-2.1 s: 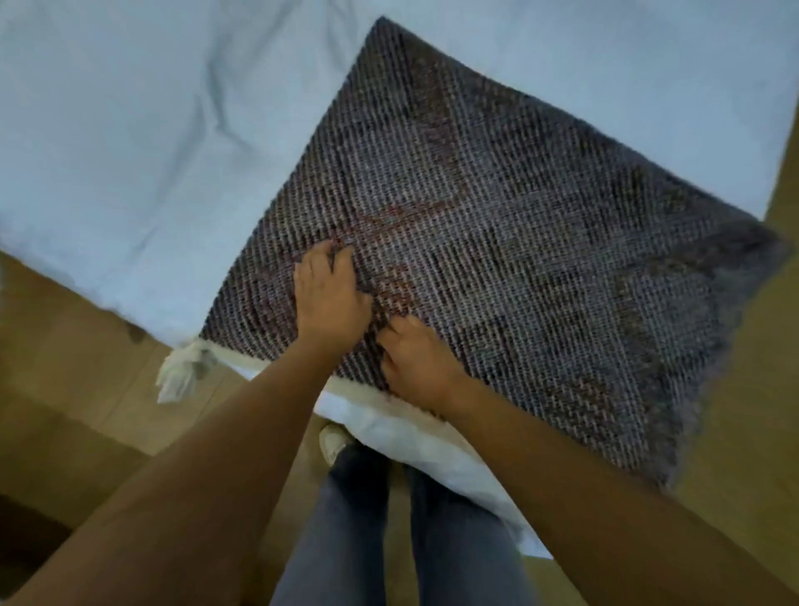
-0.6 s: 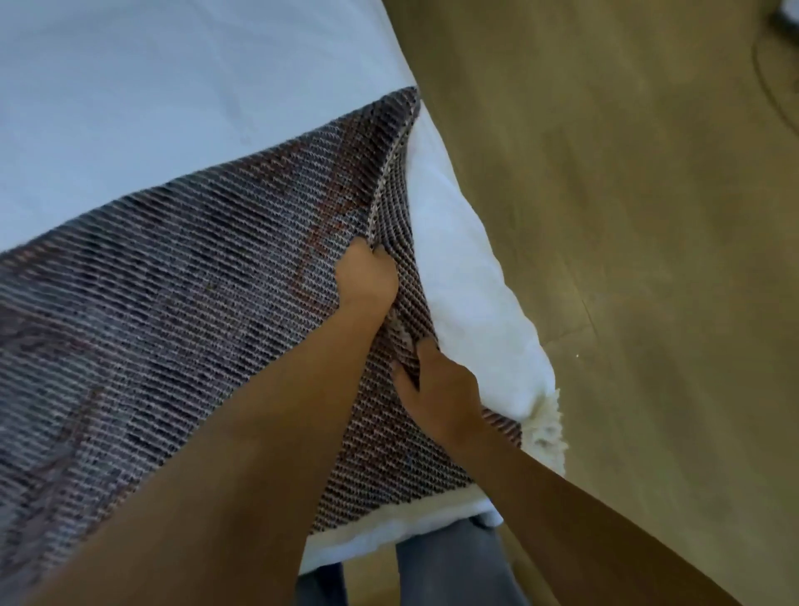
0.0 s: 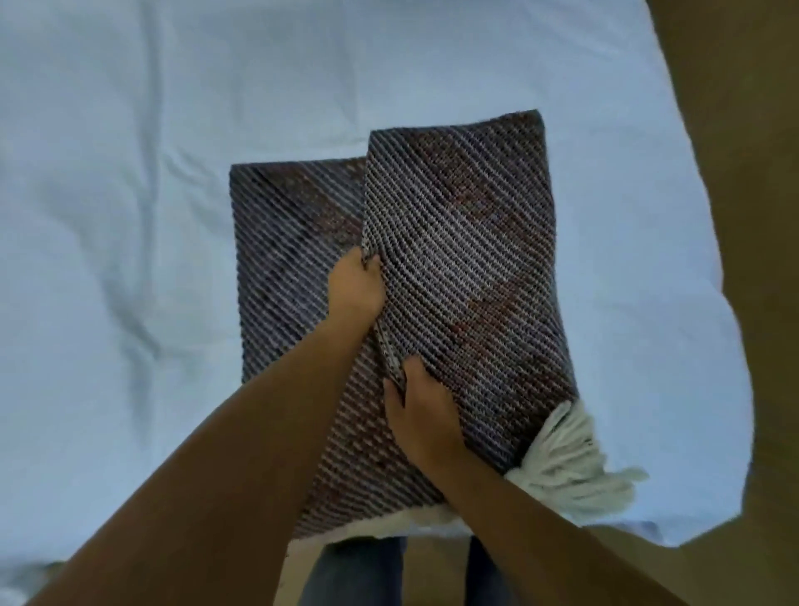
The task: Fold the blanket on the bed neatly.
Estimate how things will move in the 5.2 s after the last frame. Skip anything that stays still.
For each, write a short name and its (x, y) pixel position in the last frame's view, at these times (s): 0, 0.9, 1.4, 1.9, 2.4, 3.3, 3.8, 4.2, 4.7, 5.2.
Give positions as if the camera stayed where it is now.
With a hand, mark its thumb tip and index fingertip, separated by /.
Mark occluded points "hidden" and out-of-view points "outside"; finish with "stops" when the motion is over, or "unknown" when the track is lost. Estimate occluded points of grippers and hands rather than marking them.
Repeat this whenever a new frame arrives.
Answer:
dark gray and rust woven blanket: (431, 306) (368, 331) (360, 358) (348, 350) (358, 336) (374, 317) (367, 314) (362, 330) (355, 417) (373, 454)
left hand: (370, 253)/(372, 263) (262, 322)/(250, 330) (301, 482)/(294, 494) (258, 484)/(250, 491) (286, 342)/(251, 299) (339, 192)/(295, 182) (317, 187)/(269, 189) (296, 174)/(238, 170) (257, 347)/(174, 352) (292, 537)/(271, 517)
right hand: (383, 373)/(394, 372) (258, 435)/(278, 415) (328, 523)/(343, 494) (236, 564)/(258, 526) (300, 386)/(313, 383) (386, 191)/(399, 154) (403, 186)/(429, 162) (419, 169)/(455, 154) (515, 307)/(524, 299) (530, 505)/(520, 494)

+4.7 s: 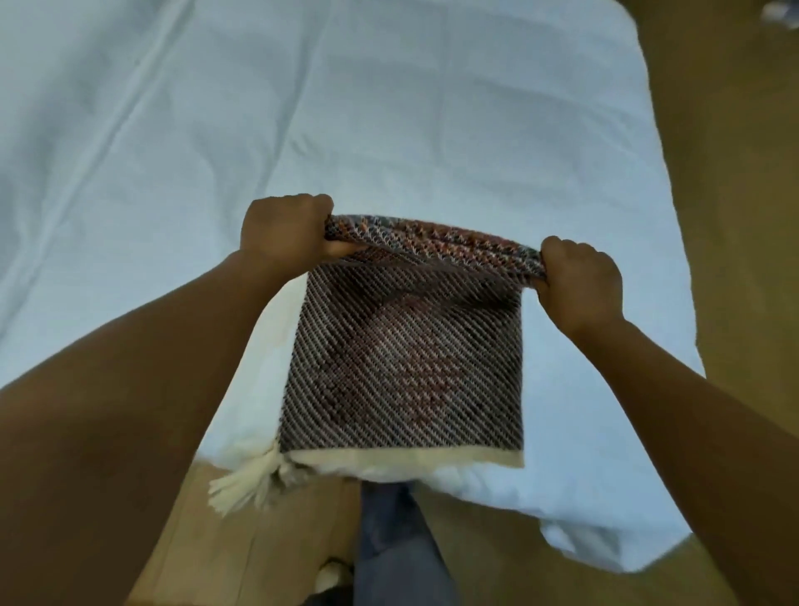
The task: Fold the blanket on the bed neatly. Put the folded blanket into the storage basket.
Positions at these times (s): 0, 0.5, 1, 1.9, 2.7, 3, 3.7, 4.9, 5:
dark gray and rust woven blanket: (415, 325) (408, 376) (409, 381) (407, 374) (410, 370) (408, 372) (505, 494) hidden hidden
left hand: (365, 249)/(314, 232) (319, 436)/(307, 413) (369, 378)/(362, 347) (350, 339)/(316, 305) (371, 406)/(333, 355) (341, 350)/(294, 340) (473, 469)/(426, 401) unknown
right hand: (547, 276)/(556, 268) (525, 450)/(521, 435) (444, 403)/(453, 374) (451, 345)/(474, 314) (449, 433)/(454, 392) (463, 391)/(500, 353) (589, 511)/(652, 460) unknown

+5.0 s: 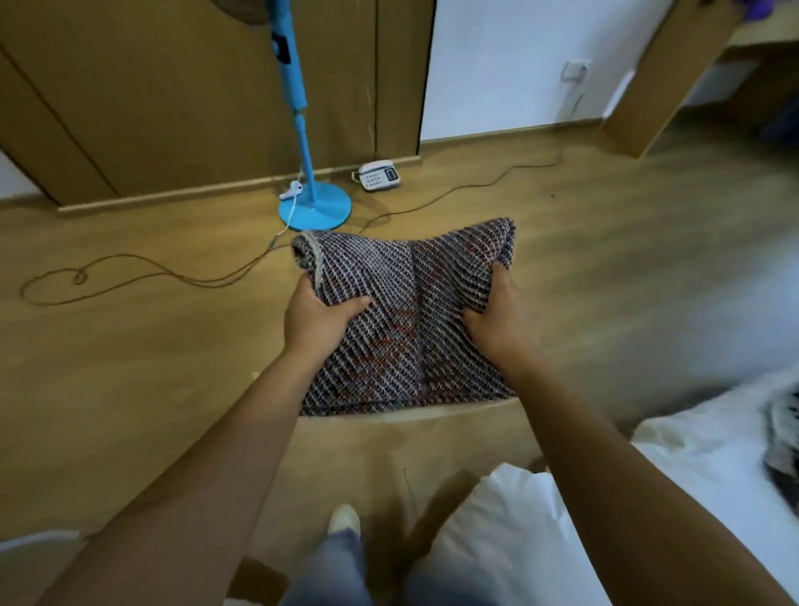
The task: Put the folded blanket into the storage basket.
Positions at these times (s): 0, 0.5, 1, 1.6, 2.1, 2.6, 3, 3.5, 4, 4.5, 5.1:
dark gray and rust woven blanket: (409, 322) (561, 236) (682, 178) outside outside outside outside outside outside outside outside
left hand: (369, 296)/(337, 276) (547, 197)/(527, 179) (678, 139)/(659, 127) outside outside outside outside outside outside outside outside
right hand: (467, 308)/(486, 264) (617, 236)/(652, 212) (737, 178)/(771, 162) outside outside outside outside outside outside outside outside

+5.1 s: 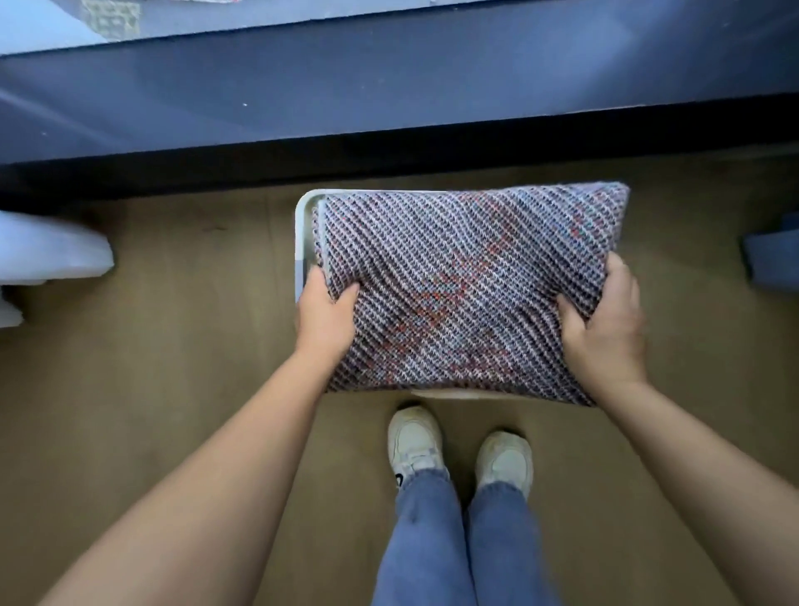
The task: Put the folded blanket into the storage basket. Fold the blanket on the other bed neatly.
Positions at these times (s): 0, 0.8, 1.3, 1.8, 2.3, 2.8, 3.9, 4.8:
dark gray and rust woven blanket: (464, 290) (433, 285) (431, 281) (436, 278) (415, 307) (415, 307) hidden hidden
left hand: (354, 280)/(346, 273) (409, 365)/(390, 275) (407, 351)/(379, 263) (410, 333)/(399, 245) (451, 383)/(438, 300) unknown
right hand: (563, 295)/(601, 251) (463, 346)/(472, 251) (463, 338)/(475, 250) (427, 334)/(419, 246) (472, 368)/(483, 301) unknown

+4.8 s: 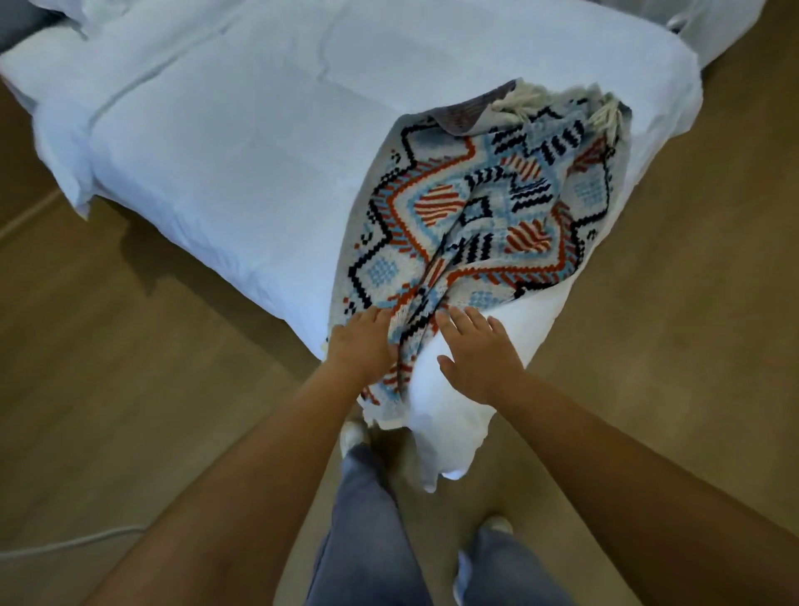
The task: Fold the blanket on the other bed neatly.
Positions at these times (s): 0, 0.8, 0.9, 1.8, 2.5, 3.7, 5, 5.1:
blue, red and black geometric patterned blanket: (481, 212) (474, 223) (472, 224) (400, 197) (386, 200) (370, 203) (397, 196) (399, 197)
left hand: (398, 340)/(387, 300) (360, 300)/(337, 302) (356, 292)/(346, 297) (247, 124)/(241, 128) (242, 174)/(245, 177) (185, 199)/(163, 197) (369, 264)/(376, 267) (366, 258)/(374, 263)
right hand: (437, 349)/(439, 305) (384, 312)/(402, 283) (381, 318)/(400, 289) (230, 211)/(262, 193) (242, 192)/(272, 185) (211, 211)/(239, 192) (382, 257)/(382, 269) (387, 253)/(383, 267)

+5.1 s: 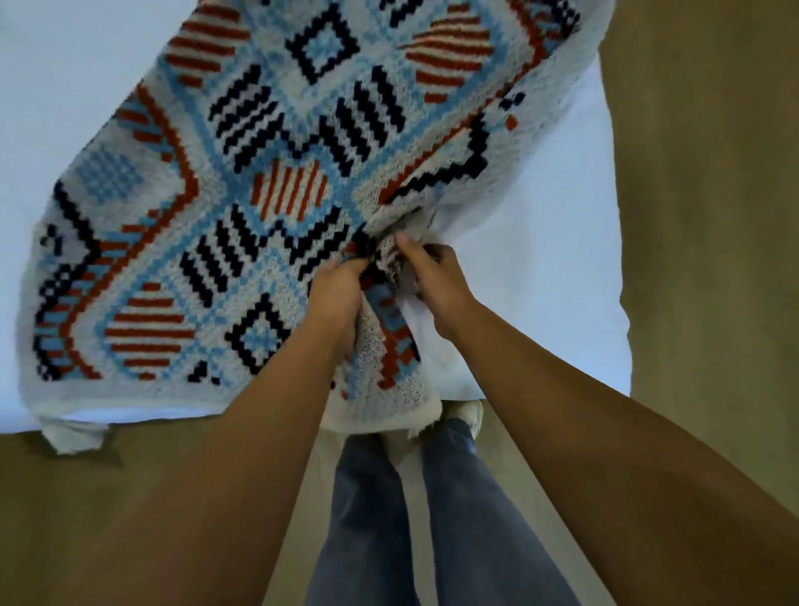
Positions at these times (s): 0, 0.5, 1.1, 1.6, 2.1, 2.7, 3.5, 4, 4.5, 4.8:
blue, red and black geometric patterned blanket: (306, 131) (305, 128) (303, 124) (307, 139) (310, 135) (320, 136) (320, 136) (320, 136) (320, 136) (344, 130)
left hand: (372, 262)/(386, 258) (365, 253)/(387, 267) (416, 292)/(419, 290) (493, 406)/(493, 342) (474, 417)/(480, 355) outside/(789, 187) outside outside outside outside
right hand: (398, 230)/(398, 251) (379, 309)/(361, 332) (428, 321)/(420, 331) (556, 365)/(573, 396) (584, 407)/(588, 401) outside outside outside outside outside

